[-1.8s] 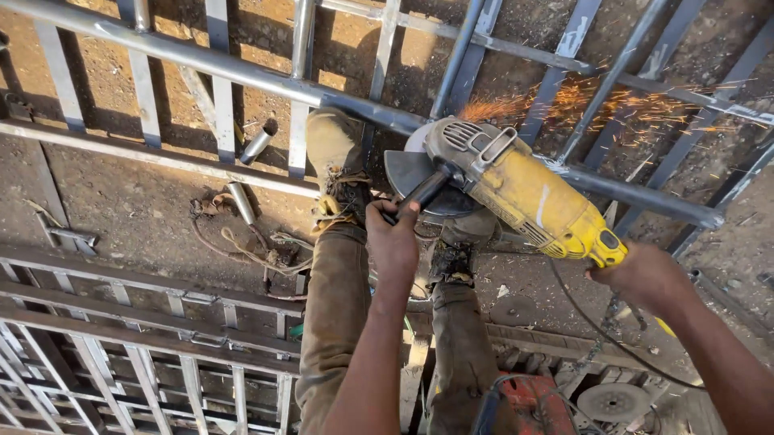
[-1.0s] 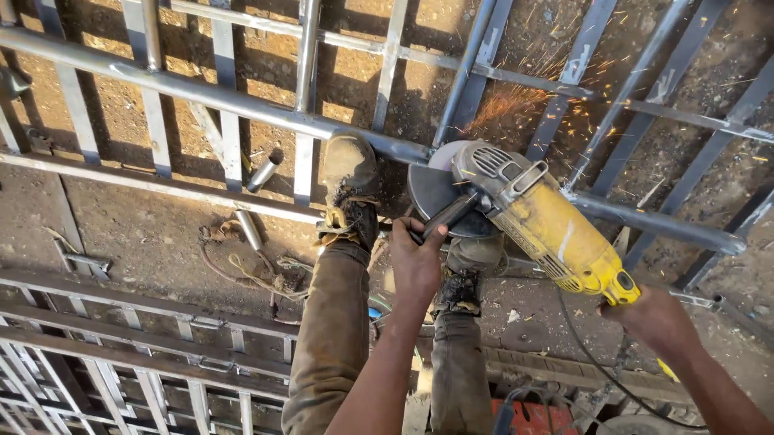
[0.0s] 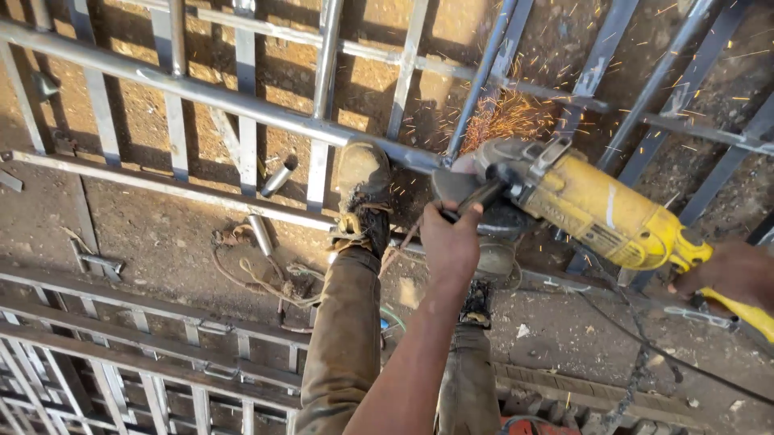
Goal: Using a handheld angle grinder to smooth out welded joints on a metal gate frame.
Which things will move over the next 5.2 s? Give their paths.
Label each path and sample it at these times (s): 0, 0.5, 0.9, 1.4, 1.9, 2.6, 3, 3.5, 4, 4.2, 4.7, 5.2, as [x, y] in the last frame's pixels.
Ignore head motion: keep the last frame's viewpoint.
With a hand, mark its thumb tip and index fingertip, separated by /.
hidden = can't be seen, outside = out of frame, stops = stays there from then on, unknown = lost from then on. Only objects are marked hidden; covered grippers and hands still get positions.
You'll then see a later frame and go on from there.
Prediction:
yellow angle grinder: [587, 205] [513, 230] [495, 240] [501, 248] [522, 255] [492, 236] [462, 209] [474, 194] [452, 196] [450, 194] [499, 231] [532, 243]
left hand: [475, 209]/[459, 211] [404, 238]/[383, 247] [395, 227]/[371, 233] [404, 228]/[380, 230] [422, 225]/[398, 226] [393, 197]/[367, 198] [370, 158]/[344, 159] [363, 170]/[338, 174] [364, 133]/[336, 132] [368, 125]/[333, 123] [394, 191]/[364, 201] [423, 214]/[398, 220]
right hand: [667, 289]/[682, 294] [582, 308]/[609, 289] [551, 340]/[562, 349] [536, 359]/[548, 355] [561, 363]/[588, 358] [535, 344]/[558, 344] [501, 323]/[526, 318] [531, 295]/[565, 274] [486, 308]/[493, 325] [484, 307]/[506, 312] [566, 346]/[577, 359] [605, 359]/[621, 376]

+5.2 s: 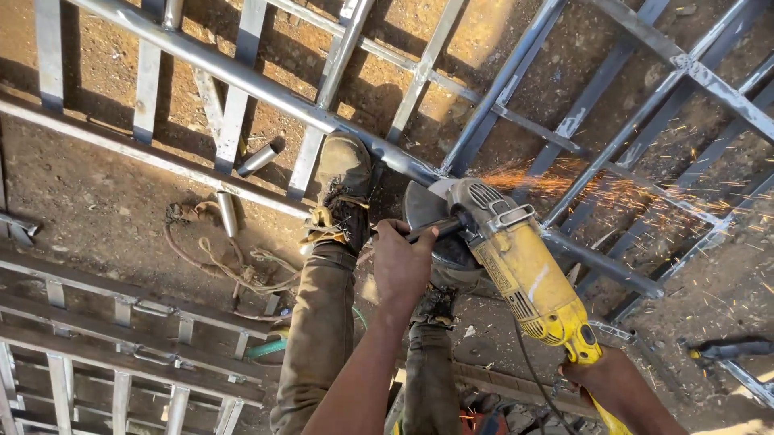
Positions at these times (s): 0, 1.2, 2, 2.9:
yellow angle grinder: [522, 266] [519, 263] [553, 244] [508, 204]
left hand: [434, 228]/[407, 229] [425, 240]/[398, 244] [470, 212]/[439, 210] [416, 99]/[374, 87]
right hand: [563, 368]/[574, 383] [573, 365]/[580, 371] [590, 337]/[599, 342] [538, 294]/[533, 292]

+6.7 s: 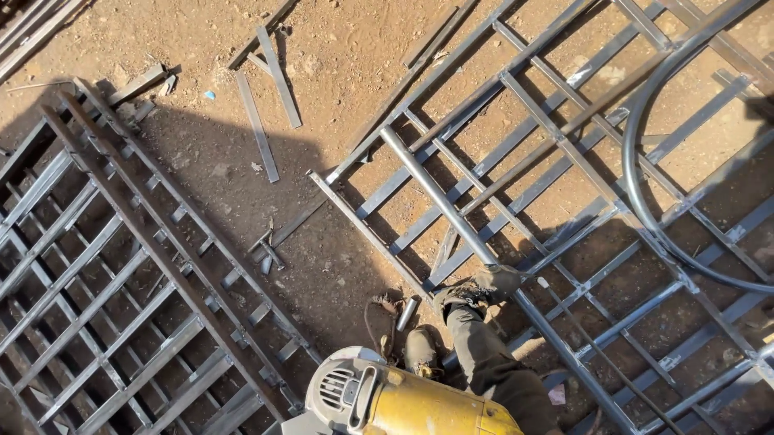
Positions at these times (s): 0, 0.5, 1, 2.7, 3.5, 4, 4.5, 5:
yellow angle grinder: hidden hidden [478, 295] [406, 196] [466, 222] [487, 249] [505, 247] [526, 235]

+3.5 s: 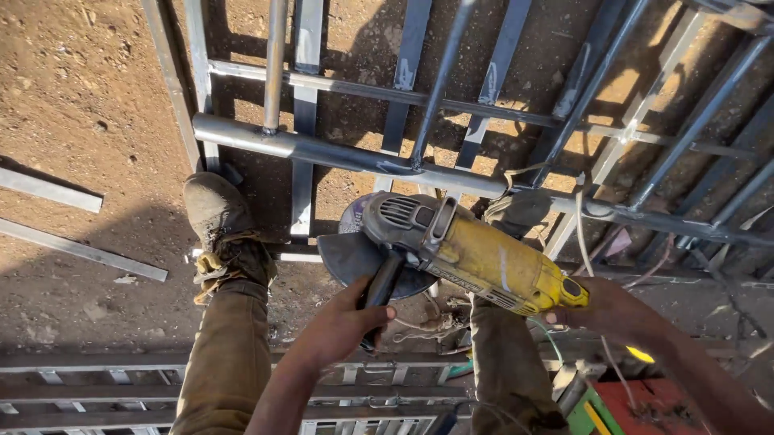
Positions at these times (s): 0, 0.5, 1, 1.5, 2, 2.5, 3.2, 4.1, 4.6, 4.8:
yellow angle grinder: [478, 256] [519, 243] [540, 220] [561, 178] [563, 164] [565, 157] [488, 219] [451, 203] [442, 221] [445, 233]
left hand: [391, 310]/[390, 287] [439, 262]/[430, 243] [463, 234]/[450, 211] [489, 214]/[480, 179] [488, 199]/[483, 168] [481, 208]/[479, 173] [386, 219]/[385, 198] [337, 158]/[332, 146] [319, 190]/[310, 187] [327, 205]/[318, 203]
right hand: [545, 317]/[539, 305] [571, 318]/[571, 297] [606, 286]/[603, 271] [636, 229]/[641, 228] [637, 210]/[646, 205] [655, 195]/[663, 194] [553, 296]/[571, 285] [521, 304]/[529, 304] [510, 322]/[531, 318] [509, 334]/[509, 327]

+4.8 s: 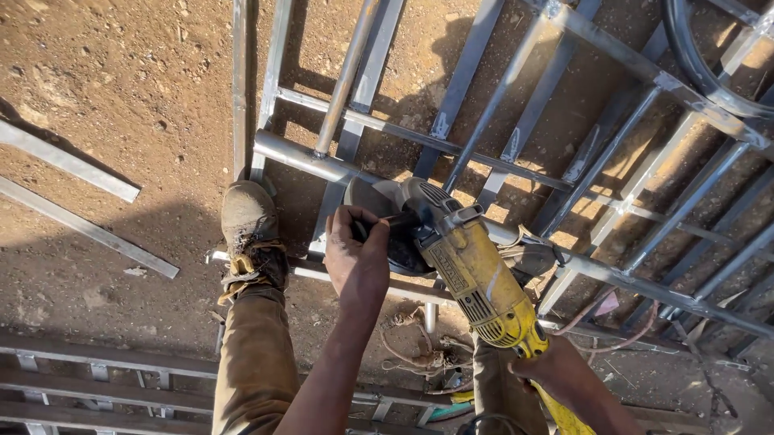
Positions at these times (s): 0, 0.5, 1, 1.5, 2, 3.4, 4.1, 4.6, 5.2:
yellow angle grinder: [472, 271] [525, 287] [491, 274] [491, 293] [488, 321] [403, 231] [404, 226] [437, 163] [409, 169]
left hand: [381, 232]/[374, 229] [428, 272]/[422, 268] [392, 257]/[381, 253] [401, 265]/[395, 267] [417, 298]/[413, 298] [306, 221]/[299, 216] [294, 220]/[290, 218] [329, 200]/[327, 192] [294, 177]/[283, 175]
right hand: [514, 371]/[514, 365] [587, 383]/[598, 393] [546, 360]/[553, 357] [538, 390]/[544, 389] unknown

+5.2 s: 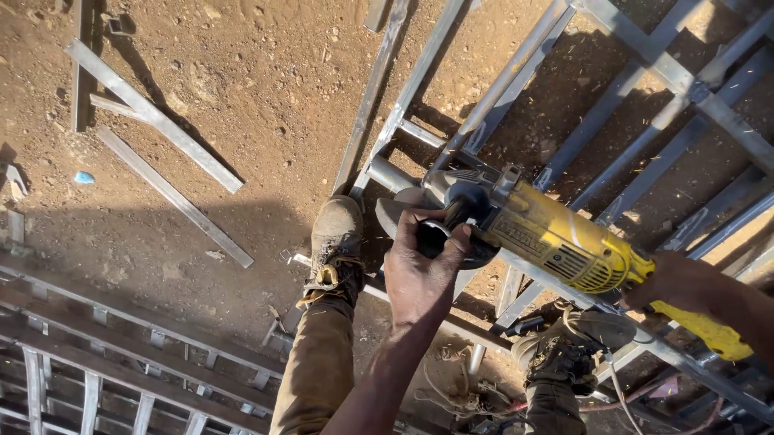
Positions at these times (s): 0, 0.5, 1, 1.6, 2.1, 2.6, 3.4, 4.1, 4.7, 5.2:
yellow angle grinder: [544, 232] [470, 263] [479, 271] [502, 285] [461, 301] [461, 261] [435, 256] [504, 292] [473, 252] [468, 274]
left hand: [463, 231]/[446, 224] [368, 225]/[359, 227] [363, 246]/[357, 248] [391, 268]/[386, 268] [382, 262]/[364, 227] [369, 180]/[358, 185] [337, 164]/[334, 160] [392, 264]/[388, 265] [354, 236]/[343, 236] [353, 256]/[349, 249]
right hand: [627, 309]/[630, 311] [530, 363]/[536, 366] [550, 373]/[562, 383] [575, 390]/[587, 407] unknown

